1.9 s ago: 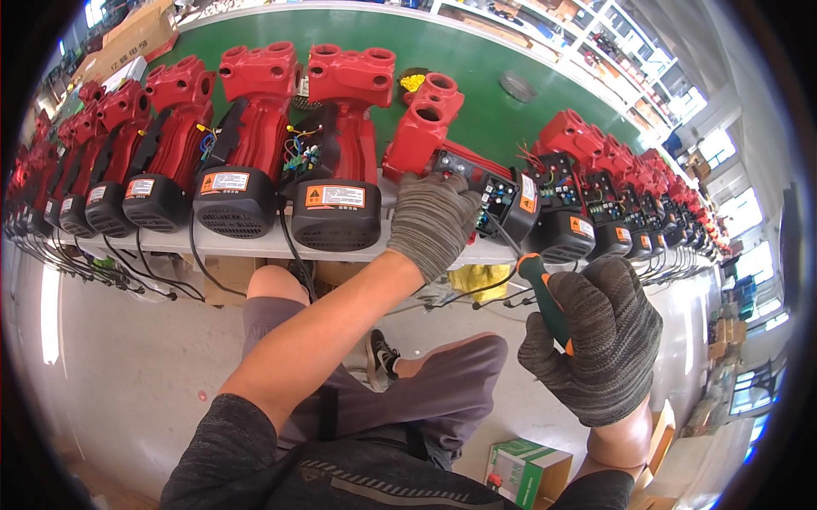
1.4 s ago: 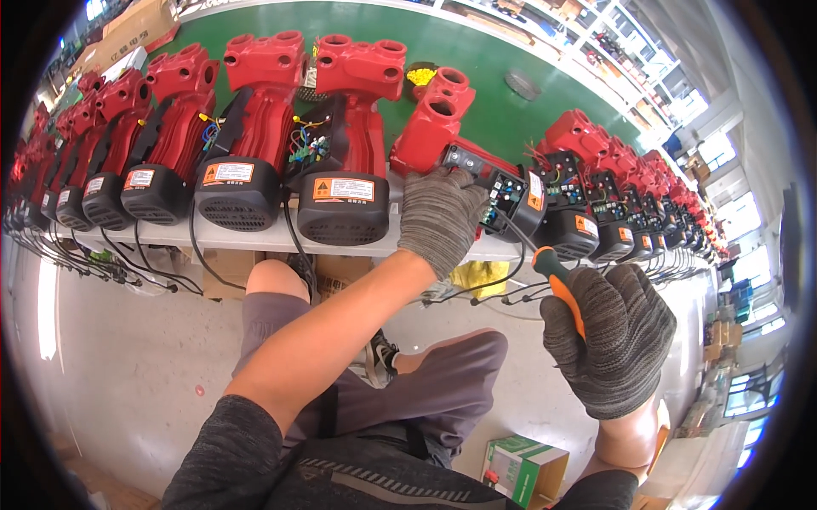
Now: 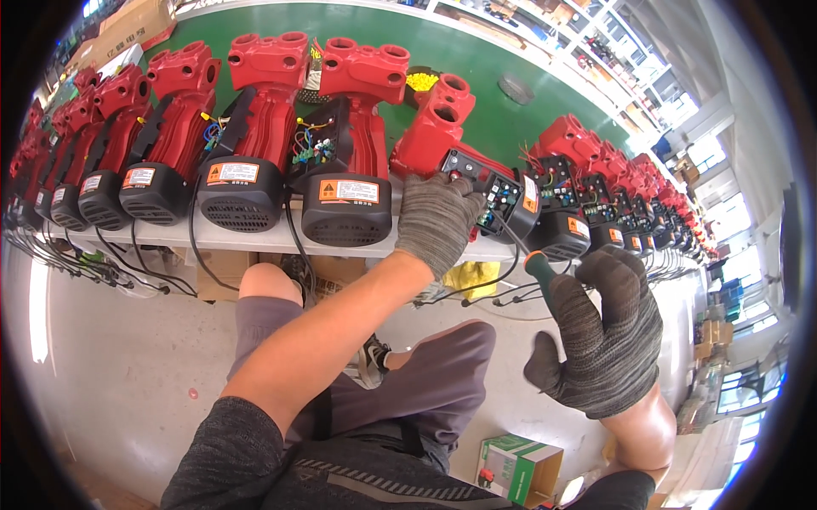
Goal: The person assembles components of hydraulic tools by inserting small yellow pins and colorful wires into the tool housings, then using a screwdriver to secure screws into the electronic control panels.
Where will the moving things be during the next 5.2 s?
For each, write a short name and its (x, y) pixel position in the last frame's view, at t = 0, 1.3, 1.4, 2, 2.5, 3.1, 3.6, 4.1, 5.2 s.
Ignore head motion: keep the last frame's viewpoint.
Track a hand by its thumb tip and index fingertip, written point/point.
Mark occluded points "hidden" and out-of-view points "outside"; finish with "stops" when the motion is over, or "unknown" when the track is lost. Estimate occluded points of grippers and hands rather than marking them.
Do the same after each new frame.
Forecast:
green and orange screwdriver: (536, 263) (541, 251) (539, 254) (537, 263) (532, 254) (532, 253) (538, 252) (546, 359) (461, 242)
left hand: (474, 211)/(474, 201) (478, 210)/(479, 198) (477, 212)/(479, 200) (485, 209)/(488, 200) (474, 208)/(478, 199) (477, 210)/(478, 200) (480, 210)/(480, 199) (474, 208)/(474, 197) (428, 235)/(436, 213)
right hand: (551, 314)/(559, 271) (559, 292)/(570, 258) (560, 290)/(570, 255) (565, 300)/(555, 272) (557, 290)/(540, 264) (542, 282)/(536, 277) (555, 277)/(546, 274) (556, 393)/(547, 382) (455, 240)/(474, 214)

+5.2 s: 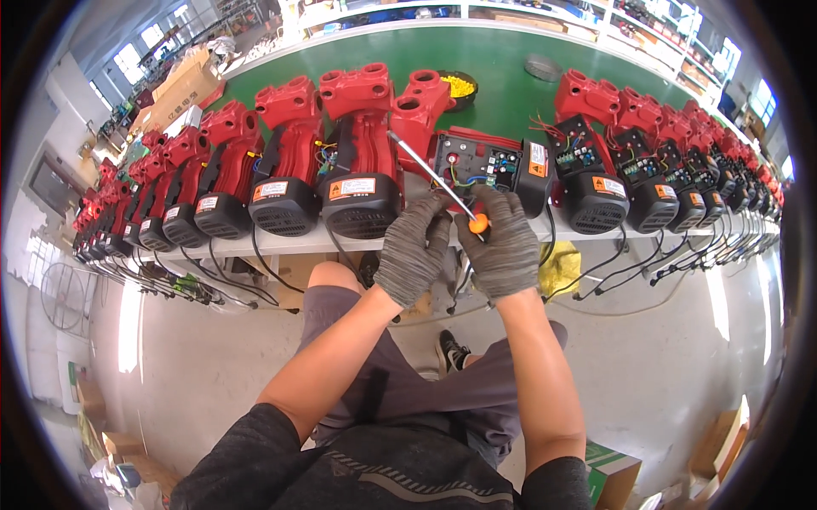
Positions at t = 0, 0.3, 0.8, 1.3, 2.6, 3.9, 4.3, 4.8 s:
green and orange screwdriver: (476, 222) (514, 209) (529, 213) (510, 221) (498, 221) (488, 218) (485, 214) (478, 218)
left hand: (443, 220)/(447, 198) (475, 213)/(482, 187) (482, 210)/(488, 201) (480, 212)/(486, 204) (470, 207)/(476, 202) (462, 197)/(466, 200) (460, 202)/(467, 200) (456, 196)/(466, 197)
right hand: (470, 221)/(483, 192) (490, 207)/(498, 205) (501, 204)/(501, 209) (496, 217)/(499, 203) (489, 203)/(487, 230) (488, 221)/(476, 198) (469, 203)/(464, 219) (478, 215)/(469, 200)

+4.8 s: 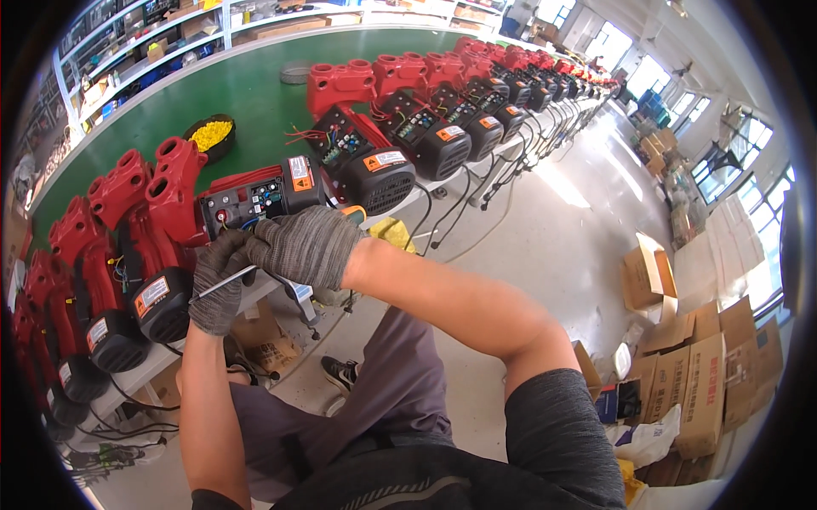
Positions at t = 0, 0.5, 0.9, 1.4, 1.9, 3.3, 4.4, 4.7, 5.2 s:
green and orange screwdriver: (273, 259) (280, 257) (347, 275) (381, 353) (402, 372) (314, 248) (260, 257) (261, 262) (275, 270)
blue wire: (251, 222) (242, 228) (260, 220) (259, 220) (261, 217) (269, 214) stops
left hand: (246, 248)/(256, 243) (248, 249)/(250, 239) (263, 237)/(261, 226) (261, 237)/(256, 226) (263, 233)/(259, 222) stops
right hand: (271, 257)/(257, 247) (260, 250)/(266, 251) (323, 252)/(318, 271) (389, 338)/(374, 335) (416, 380)/(406, 346) (354, 260)/(384, 227) (300, 271)/(273, 245) (309, 303)/(265, 249) (334, 299)/(285, 278)

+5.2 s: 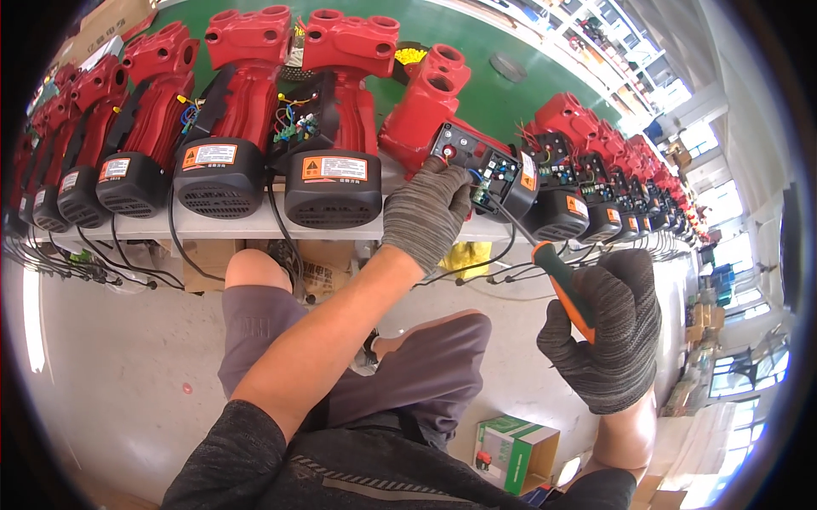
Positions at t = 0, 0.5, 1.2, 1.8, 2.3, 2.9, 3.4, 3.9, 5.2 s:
green and orange screwdriver: (544, 252) (544, 259) (548, 253) (543, 256) (532, 261) (531, 253) (536, 245) (543, 242) (529, 244)
right hand: (563, 302)/(581, 274) (560, 313)/(574, 287) (571, 306)/(586, 275) (565, 307)/(576, 284) (550, 326)/(547, 290) (546, 321)/(547, 275) (566, 323)/(559, 273) (565, 289)/(574, 249) (551, 292)/(510, 280)

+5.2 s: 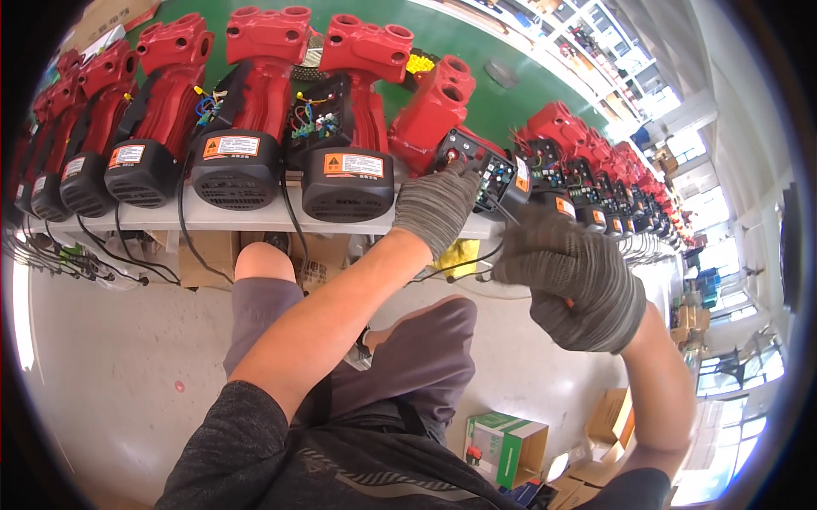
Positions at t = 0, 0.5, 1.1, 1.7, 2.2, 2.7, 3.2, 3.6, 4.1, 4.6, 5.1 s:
green and orange screwdriver: (526, 235) (531, 230) (521, 233) (560, 334) (544, 344) (509, 346) (482, 272) (435, 209) (440, 215) (483, 211) (465, 219)
red wire: hidden hidden hidden hidden (427, 176) (427, 172) (424, 174) (419, 176) (428, 174) (442, 179) (455, 183)
left hand: (466, 194)/(463, 184) (458, 205)/(459, 190) (463, 203)/(459, 189) (457, 188)/(455, 180) (419, 204)/(413, 178) (422, 181)/(419, 172) (407, 178)/(409, 176) (409, 176)/(411, 176) (426, 149)/(421, 139) (427, 187)/(430, 179) (452, 189)/(448, 183)
right hand: (545, 276)/(511, 265) (596, 274)/(557, 273) (506, 275)/(518, 289) (572, 365)/(564, 365) (537, 331)/(527, 325) (491, 337)/(487, 324) (470, 245)/(469, 230) (425, 188)/(432, 168) (427, 195)/(435, 174) (465, 153)/(462, 150) (456, 202)/(459, 190)

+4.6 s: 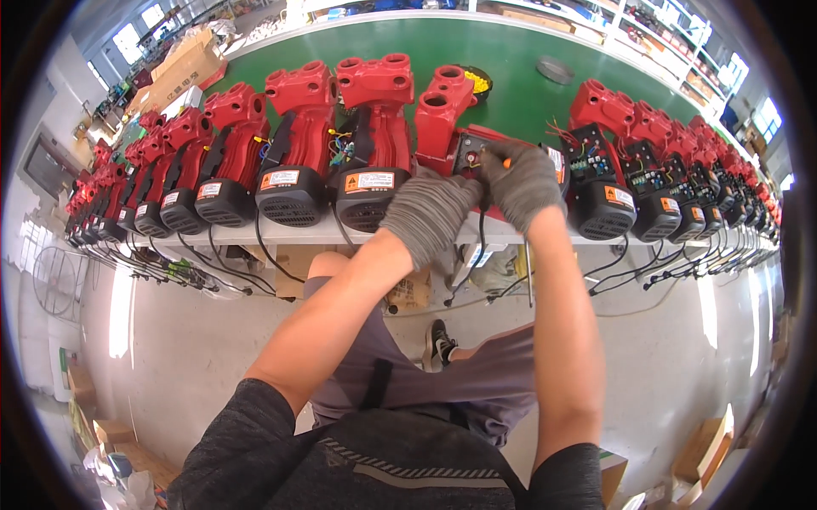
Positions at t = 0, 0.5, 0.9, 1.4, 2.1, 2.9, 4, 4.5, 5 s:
green and orange screwdriver: (518, 210) (504, 221) (506, 221) (495, 278) (522, 229) (512, 220) (528, 245) (535, 269) (595, 296)
red wire: (472, 183) (488, 186) (488, 192) (490, 194) (492, 195) (490, 193) (489, 190) (488, 190) hidden
left hand: (460, 193)/(466, 186) (486, 193)/(485, 187) (481, 196)/(487, 186) (480, 202)/(491, 190) (483, 201)/(492, 184) (483, 199)/(490, 186) (481, 202)/(488, 190) (481, 202)/(486, 191) (483, 200)/(492, 188)
right hand: (484, 153)/(488, 152) (490, 205)/(495, 192) (493, 201)/(497, 203) (502, 203)/(497, 205) (502, 206)/(503, 201) (498, 204)/(502, 192) (511, 232)/(515, 224) (523, 218)/(527, 216) (645, 270)/(631, 249)

